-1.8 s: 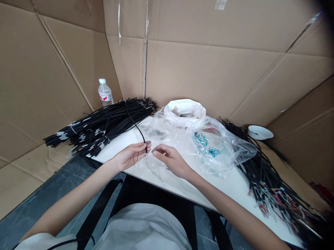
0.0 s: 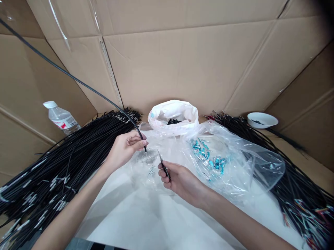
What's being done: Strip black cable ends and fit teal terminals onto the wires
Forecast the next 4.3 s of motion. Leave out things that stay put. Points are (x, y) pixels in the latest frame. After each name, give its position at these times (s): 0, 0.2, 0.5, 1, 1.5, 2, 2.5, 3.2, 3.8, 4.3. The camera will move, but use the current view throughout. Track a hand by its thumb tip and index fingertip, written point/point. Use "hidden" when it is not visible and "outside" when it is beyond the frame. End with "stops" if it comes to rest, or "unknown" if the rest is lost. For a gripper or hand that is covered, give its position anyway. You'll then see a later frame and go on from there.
black cable: (78, 81) (87, 89) (92, 99) (94, 107) (95, 110) (97, 112) (97, 114) (97, 124) stops
black thread snips: (164, 167) (162, 163) (157, 160) stops
right hand: (163, 161)/(160, 169) (160, 159)/(159, 168) (156, 158)/(154, 165) (155, 156)/(151, 164) (154, 153)/(156, 165) (155, 154)/(158, 164) stops

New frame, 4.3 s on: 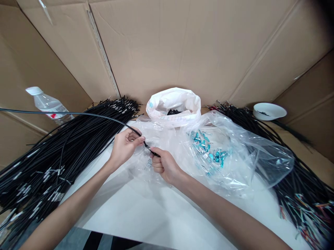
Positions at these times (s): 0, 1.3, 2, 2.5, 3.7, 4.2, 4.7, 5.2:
black cable: (83, 114) (97, 95) (137, 92) (146, 92) (151, 92) (160, 87) (146, 82) (145, 82)
black thread snips: (153, 152) (159, 155) (156, 156) stops
left hand: (147, 138)/(141, 136) (148, 137)/(143, 131) (145, 140)/(143, 121) (145, 140)/(145, 128) (145, 142)/(146, 133) (145, 142)/(146, 134) (143, 139)/(142, 129) (144, 139)/(142, 130)

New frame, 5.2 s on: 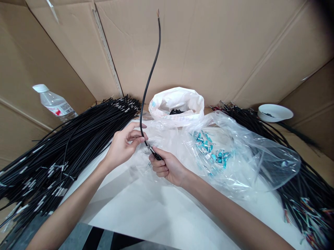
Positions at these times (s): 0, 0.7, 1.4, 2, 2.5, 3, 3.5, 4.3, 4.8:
black cable: (149, 81) (155, 80) (155, 77) (155, 81) (160, 84) (140, 83) (141, 84) (152, 81) (144, 88)

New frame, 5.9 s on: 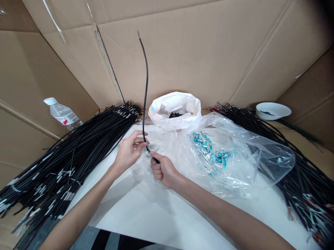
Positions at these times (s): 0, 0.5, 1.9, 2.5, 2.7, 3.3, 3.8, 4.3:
black cable: (146, 91) (139, 94) (133, 93) (135, 86) (134, 87) (140, 87) (145, 86) (133, 93)

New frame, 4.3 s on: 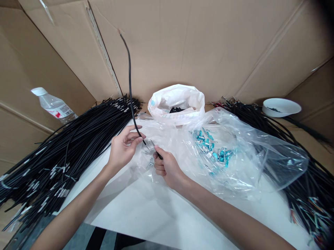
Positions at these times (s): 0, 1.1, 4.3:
black cable: (130, 83) (109, 86) (90, 127)
black thread snips: (157, 151) (157, 153) (175, 137)
left hand: (144, 138)/(141, 128) (145, 138)/(141, 128) (127, 199)/(132, 195)
right hand: (155, 146)/(157, 158) (154, 146)/(157, 157) (159, 146)/(165, 144)

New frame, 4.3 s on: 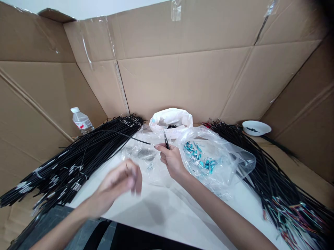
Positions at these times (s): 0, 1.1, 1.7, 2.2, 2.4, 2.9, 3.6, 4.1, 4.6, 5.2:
black cable: (115, 132) (99, 134) (97, 129) (101, 131) (100, 132) (100, 136) (106, 163) (114, 173) (114, 175) (114, 176)
black thread snips: (166, 142) (159, 150) (155, 150) (155, 152) (155, 154) (160, 150) (168, 142) (173, 145) (169, 158) (166, 163)
left hand: (136, 166)/(137, 169) (138, 144)/(139, 150) (133, 144)/(136, 150) (136, 144)/(139, 150) (135, 144)/(138, 151) (136, 144)/(138, 149) (147, 152)/(147, 153) (154, 157)/(155, 169) stops
right hand: (155, 146)/(160, 147) (156, 144)/(160, 158) (152, 144)/(156, 157) (153, 145)/(155, 161) (152, 147)/(156, 160) (156, 144)/(158, 157) (156, 142)/(160, 147) (159, 149)/(166, 156) (171, 156)/(168, 171) (167, 161)/(171, 180)

